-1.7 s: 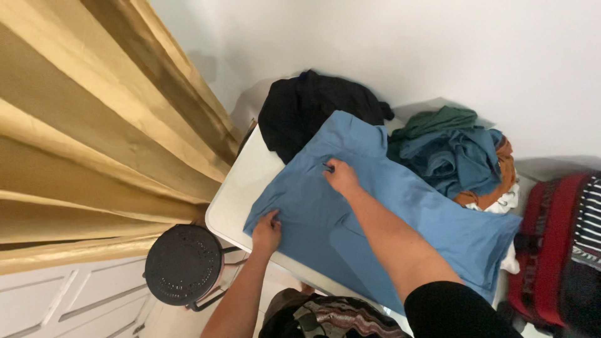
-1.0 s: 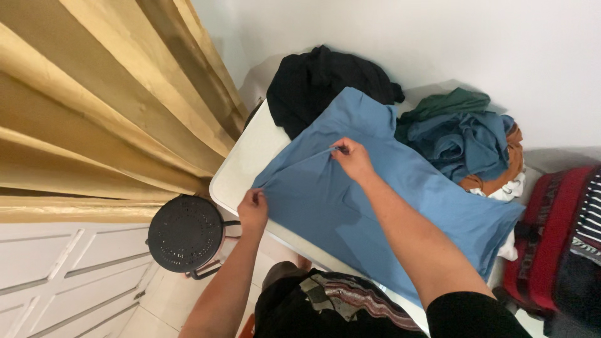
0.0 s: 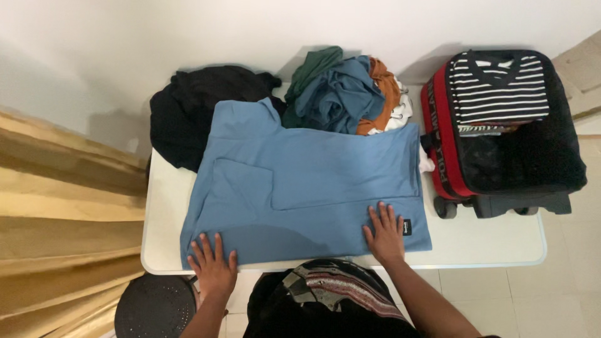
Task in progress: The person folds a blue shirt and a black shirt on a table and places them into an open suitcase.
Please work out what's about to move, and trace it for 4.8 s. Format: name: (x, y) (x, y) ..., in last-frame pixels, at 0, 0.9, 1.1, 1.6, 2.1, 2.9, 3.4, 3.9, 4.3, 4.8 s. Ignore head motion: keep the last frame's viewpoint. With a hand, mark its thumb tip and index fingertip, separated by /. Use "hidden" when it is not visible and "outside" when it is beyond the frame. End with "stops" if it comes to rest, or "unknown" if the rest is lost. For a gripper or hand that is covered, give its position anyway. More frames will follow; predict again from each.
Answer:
left hand: (233, 254)/(215, 236) (216, 149)/(212, 151) (194, 144)/(191, 145) (220, 210)/(202, 197) (233, 254)/(213, 238) (258, 221)/(239, 203) (246, 233)/(223, 216) (280, 229)/(272, 208) (279, 226)/(268, 205) (266, 231)/(253, 208)
right hand: (367, 227)/(376, 206) (405, 139)/(409, 129) (415, 131)/(414, 127) (390, 182)/(402, 166) (414, 226)/(424, 214) (393, 183)/(401, 168) (395, 195)/(404, 175) (392, 214)/(406, 194) (352, 237)/(356, 210) (383, 228)/(393, 206)

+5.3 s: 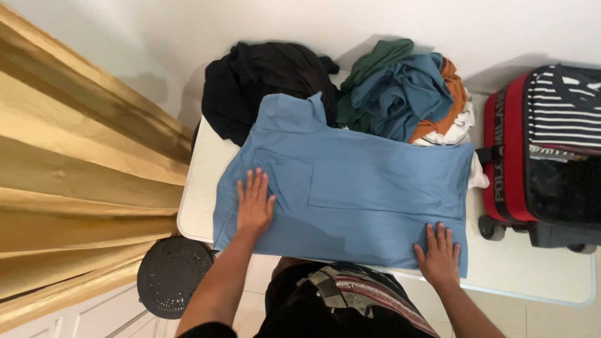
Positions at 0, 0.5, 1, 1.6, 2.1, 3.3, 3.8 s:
left hand: (276, 194)/(265, 172) (267, 168)/(260, 149) (270, 145)/(254, 132) (309, 205)/(298, 181) (266, 214)/(253, 192) (274, 103)/(266, 126) (266, 110)/(263, 106)
right hand: (415, 245)/(431, 223) (413, 250)/(429, 226) (414, 249)/(430, 226) (392, 243)/(405, 217) (433, 240)/(450, 221) (330, 131)/(334, 126) (324, 112)/(328, 108)

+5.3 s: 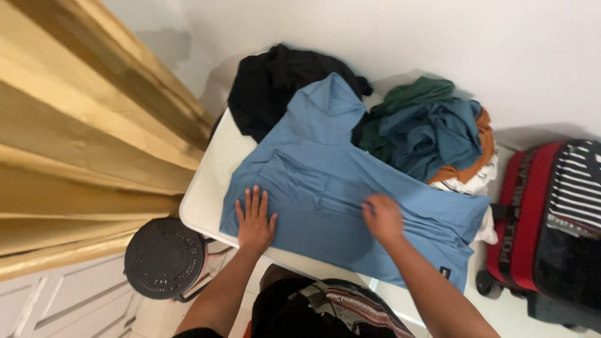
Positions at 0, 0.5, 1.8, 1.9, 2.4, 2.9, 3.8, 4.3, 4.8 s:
light blue T-shirt: (343, 199) (333, 180) (344, 196) (344, 197) (345, 202) (343, 203) (342, 196) (339, 201) (339, 201)
left hand: (276, 215)/(264, 191) (269, 221)/(266, 208) (233, 214)/(220, 211) (230, 218)/(218, 214) (228, 222)/(216, 217) (225, 219)/(215, 215) (225, 220)/(216, 210) (258, 218)/(248, 193) (268, 215)/(262, 193)
right hand: (367, 207)/(369, 203) (279, 150)/(279, 142) (329, 248)/(329, 247) (330, 249)/(329, 247) (318, 197)/(324, 188) (311, 242)/(318, 232) (332, 251)/(335, 246) (414, 267)/(433, 253) (424, 265)/(433, 248)

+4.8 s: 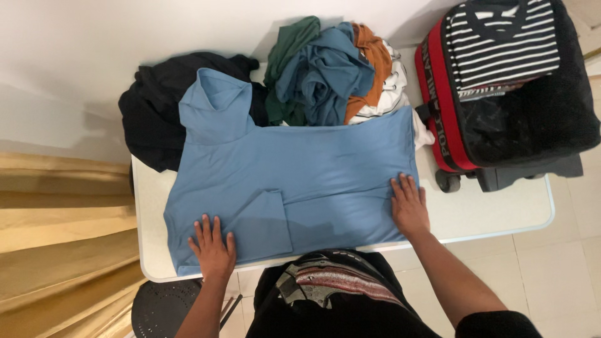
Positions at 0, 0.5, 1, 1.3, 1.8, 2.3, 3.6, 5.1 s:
light blue T-shirt: (291, 183) (291, 183) (304, 180) (305, 180) (295, 165) (290, 184) (298, 193) (298, 193)
left hand: (228, 234)/(213, 217) (207, 186)/(193, 175) (204, 119)/(175, 98) (194, 118)/(188, 118) (163, 89)/(162, 91) (155, 170)/(150, 168) (195, 218)/(186, 211) (252, 213)/(247, 210)
right hand: (393, 199)/(394, 179) (396, 160)/(401, 149) (399, 112)/(404, 89) (410, 112)/(410, 106) (426, 104)/(423, 99) (424, 142)/(426, 139) (421, 177)/(430, 174) (270, 224)/(254, 193)

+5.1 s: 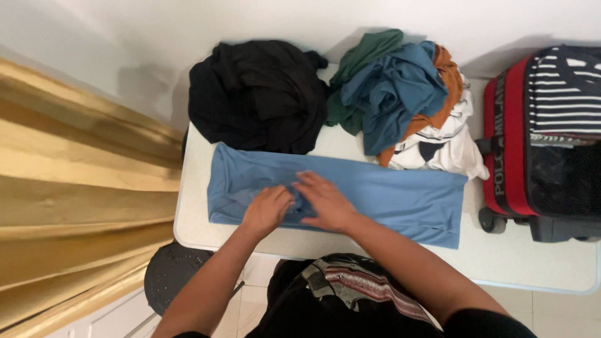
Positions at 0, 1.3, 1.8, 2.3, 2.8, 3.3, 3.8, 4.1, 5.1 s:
light blue T-shirt: (336, 197) (334, 194) (333, 197) (336, 197) (328, 197) (328, 197) (327, 197) (326, 199) (311, 195)
left hand: (293, 205)/(289, 201) (237, 156)/(236, 154) (233, 157)/(235, 155) (228, 160)/(234, 153) (280, 183)/(277, 166) (285, 191)/(286, 168) (301, 210)/(302, 185) (318, 225)/(321, 199) (293, 166)/(315, 170)
right hand: (306, 220)/(300, 187) (321, 198)/(330, 201) (330, 196)/(340, 193) (334, 170)/(342, 165) (322, 220)/(322, 211) (347, 215)/(345, 216) (433, 218)/(457, 219) (435, 217)/(442, 219) (306, 203)/(318, 168)

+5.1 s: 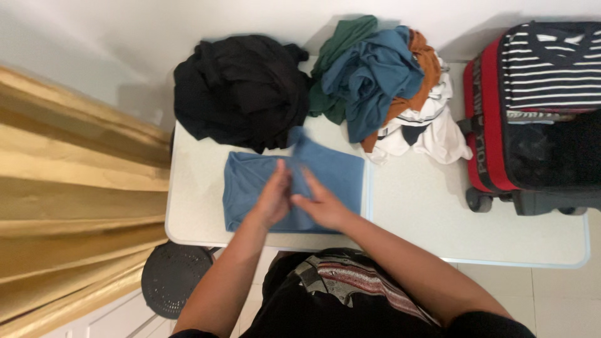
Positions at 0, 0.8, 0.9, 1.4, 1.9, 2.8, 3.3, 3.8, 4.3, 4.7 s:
light blue T-shirt: (296, 188) (290, 195) (289, 196) (319, 193) (318, 200) (315, 200) (307, 197) (307, 197) (307, 200) (315, 189)
left hand: (277, 161)/(301, 164) (239, 196)/(230, 184) (244, 195)/(230, 184) (268, 200)/(269, 180) (265, 206)/(264, 185) (262, 223)/(251, 202) (292, 209)/(293, 188) (296, 207)/(287, 182) (326, 227)/(321, 198) (345, 211)/(331, 181)
right hand: (292, 197)/(302, 162) (337, 205)/(346, 185) (338, 204)/(355, 188) (373, 201)/(385, 200) (373, 206)/(390, 196) (271, 162)/(275, 159) (300, 206)/(297, 181) (364, 202)/(382, 196) (360, 203)/(369, 204) (373, 194)/(373, 197)

